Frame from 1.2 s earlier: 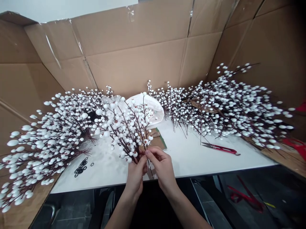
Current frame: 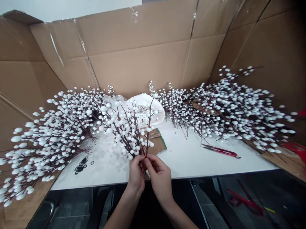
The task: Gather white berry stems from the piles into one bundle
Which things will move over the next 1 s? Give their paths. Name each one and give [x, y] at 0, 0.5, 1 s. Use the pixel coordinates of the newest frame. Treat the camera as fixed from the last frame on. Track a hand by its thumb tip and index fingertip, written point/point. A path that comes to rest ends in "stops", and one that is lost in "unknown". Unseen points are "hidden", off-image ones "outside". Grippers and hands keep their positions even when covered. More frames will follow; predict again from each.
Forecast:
bundle of white berry stems: [127, 130] [127, 132] [115, 136]
left hand: [143, 156]/[143, 156] [146, 159]/[143, 157] [139, 147]/[138, 158]
right hand: [146, 159]/[143, 157] [145, 162]/[140, 162] [141, 170]/[133, 159]

